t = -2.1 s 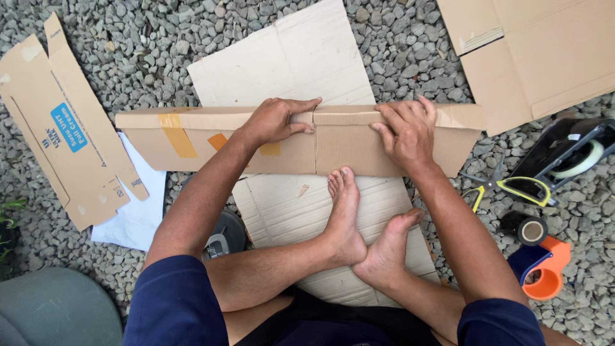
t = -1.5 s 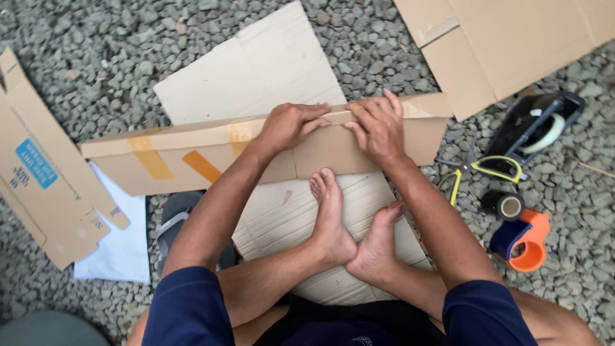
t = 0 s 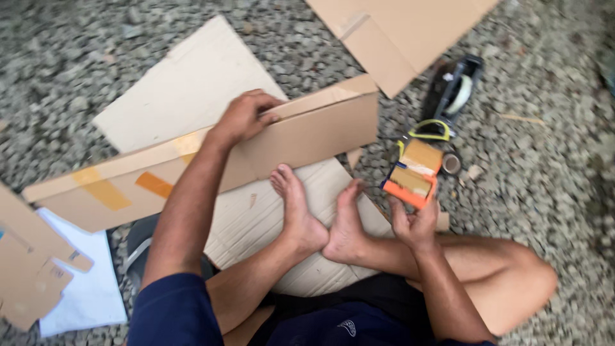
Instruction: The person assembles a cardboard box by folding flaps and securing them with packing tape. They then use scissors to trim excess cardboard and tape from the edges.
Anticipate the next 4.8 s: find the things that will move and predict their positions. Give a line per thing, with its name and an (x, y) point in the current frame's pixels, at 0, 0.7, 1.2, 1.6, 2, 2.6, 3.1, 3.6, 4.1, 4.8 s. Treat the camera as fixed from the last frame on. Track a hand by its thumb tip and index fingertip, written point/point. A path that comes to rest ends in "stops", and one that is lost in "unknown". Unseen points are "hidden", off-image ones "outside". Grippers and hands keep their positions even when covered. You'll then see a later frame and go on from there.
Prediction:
long folded cardboard box: (216, 157) (223, 152) (225, 149) (226, 150) (226, 151) (227, 149) (229, 152) (233, 152) (225, 151) (225, 152)
orange and blue packing tape dispenser: (414, 174) (316, 115) (306, 111) (300, 112) (297, 113) (301, 115) (298, 112) (302, 117) stops
left hand: (276, 119)/(282, 106) (282, 115)/(292, 99) (275, 58)/(292, 87) (284, 73)/(288, 88) (285, 86)/(287, 93) (275, 60)/(284, 91) (287, 80)/(287, 88) (286, 97)/(282, 83) (275, 104)/(274, 92) (278, 128)/(270, 101)
right hand: (396, 195)/(399, 182) (316, 120)/(311, 121) (303, 114)/(303, 121) (297, 115)/(300, 123) (294, 117)/(295, 122) (299, 119)/(297, 124) (294, 113)/(296, 122) (298, 112)/(296, 125) (288, 132)/(303, 127) (286, 138)/(311, 112)

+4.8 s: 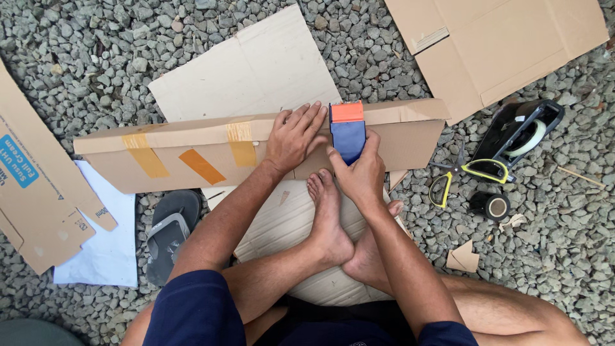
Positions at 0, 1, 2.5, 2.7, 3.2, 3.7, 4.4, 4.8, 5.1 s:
orange and blue packing tape dispenser: (348, 133) (343, 161) (340, 164) (340, 164) (341, 165) (341, 165) (356, 192) (376, 213) (378, 219)
left hand: (323, 136)/(324, 108) (321, 135)/(329, 114) (341, 130)/(353, 99) (341, 135)/(354, 99) (338, 139)/(360, 107) (312, 149)/(347, 136) (316, 156)/(347, 146) (317, 158)/(349, 148) (318, 180)/(345, 171)
right hand: (332, 149)/(363, 128) (333, 176)/(363, 142) (326, 179)/(358, 146) (325, 181)/(358, 148) (331, 182)/(361, 148) (329, 180)/(361, 147) (351, 175)/(357, 169) (376, 200)/(372, 189) (384, 206)/(376, 193)

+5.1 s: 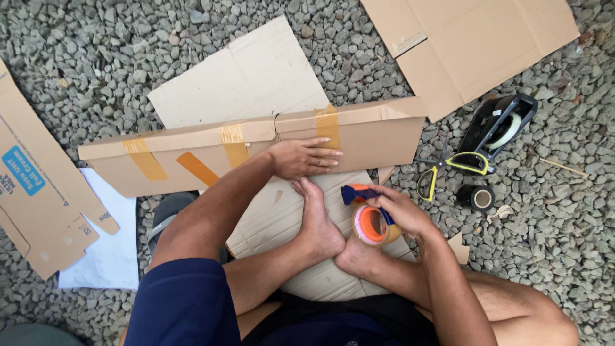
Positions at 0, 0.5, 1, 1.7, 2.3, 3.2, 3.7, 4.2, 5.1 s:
orange and blue packing tape dispenser: (370, 213) (368, 219) (367, 214) (367, 218) (311, 218) (277, 158) (279, 151) (278, 152) (283, 164)
left hand: (312, 178)/(337, 168) (329, 120)/(328, 111) (306, 99)/(300, 82) (268, 136)/(263, 112) (284, 198)/(300, 204) (272, 113)/(266, 114) (281, 111)/(254, 83) (273, 111)/(289, 114) (275, 144)/(299, 132)
right hand: (375, 200)/(368, 189) (375, 208)/(366, 193) (372, 206)/(367, 199) (370, 220)/(368, 204) (305, 242)/(330, 200) (267, 179)/(293, 156) (268, 171)/(294, 150) (270, 175)/(295, 138) (276, 182)/(300, 148)

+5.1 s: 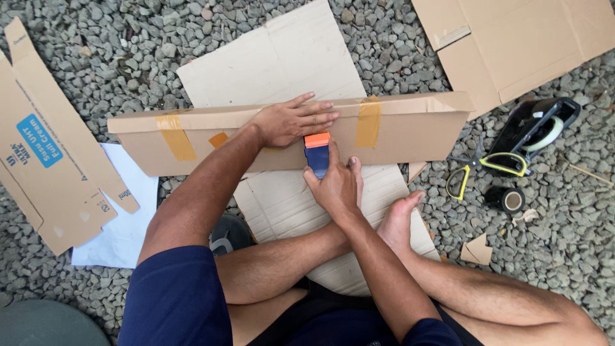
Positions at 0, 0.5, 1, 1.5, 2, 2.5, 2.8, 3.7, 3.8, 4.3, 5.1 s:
long folded cardboard box: (293, 136) (294, 137) (292, 135) (296, 132) (291, 136) (291, 138) (294, 138) (315, 142) (303, 142) stops
orange and blue packing tape dispenser: (318, 154) (317, 158) (328, 180) (360, 214) (468, 207) (462, 219) (471, 225) stops
left hand: (306, 133)/(333, 122) (295, 144)/(324, 128) (295, 151)/(322, 137) (293, 168)/(317, 149) (321, 131)/(315, 96) (325, 122)/(328, 97) (392, 99)/(390, 86) (384, 136)/(399, 88) (370, 93)/(377, 66) (307, 137)/(303, 108) (311, 157)/(303, 109)
right hand: (307, 171)/(335, 138) (307, 175)/(335, 144) (325, 152)/(320, 158) (369, 201)/(361, 184) (452, 224)/(485, 205) (440, 233)/(479, 222) (432, 148)/(458, 134) (413, 135)/(422, 131) (412, 134)/(421, 130) (420, 133)/(429, 129) (424, 134)/(431, 132)

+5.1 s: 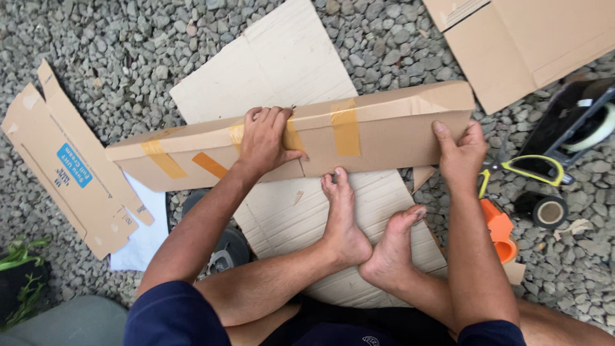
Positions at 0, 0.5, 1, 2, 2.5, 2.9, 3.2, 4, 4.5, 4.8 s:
long folded cardboard box: (300, 141) (302, 151) (290, 250) (293, 223) (296, 202) (285, 203) (275, 212) (439, 205) (414, 271) (397, 268)
left hand: (305, 162)/(291, 112) (345, 150)/(333, 83) (315, 276)/(325, 229) (357, 265)/(364, 219) (255, 219)/(220, 211) (252, 201)/(263, 184) (242, 203)/(241, 195) (397, 203)/(378, 168) (400, 297)/(373, 256) (389, 284)/(360, 248)
right hand: (438, 125)/(449, 121) (448, 134)/(451, 132) (390, 334)/(414, 328) (429, 270)/(432, 261) (462, 251)/(500, 211) (423, 241)/(425, 206) (429, 248)/(429, 213) outside (477, 301)/(520, 224) (374, 241)/(405, 205)

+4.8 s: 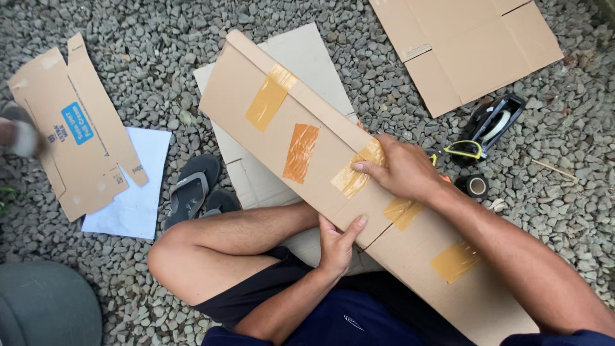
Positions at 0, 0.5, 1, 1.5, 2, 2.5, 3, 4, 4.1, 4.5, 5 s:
long folded cardboard box: (370, 197) (396, 185) (409, 204) (394, 224) (303, 241) (285, 277) (286, 293) (322, 267) (322, 266) (322, 301) (323, 310)
yellow-handled scissors: (454, 151) (454, 151) (454, 151) (454, 151) (454, 151) (454, 151) (454, 151) (447, 144) (455, 143) (474, 216) (453, 219)
left hand: (362, 221)/(340, 200) (316, 183)/(315, 171) (240, 182)/(250, 163) (209, 261)/(221, 226) outside (295, 344)/(291, 218) (239, 308)/(256, 231) (298, 264)/(320, 198) (295, 263)/(318, 196) (243, 338)/(301, 228) outside/(295, 234)
right hand: (357, 167)/(377, 150) (363, 175)/(374, 137) (376, 191)/(380, 144) (359, 246)/(347, 192) (217, 322)/(219, 317) outside outside (462, 158)/(466, 157) (465, 163)/(470, 161) (464, 219)/(476, 211) (437, 236)/(454, 218)

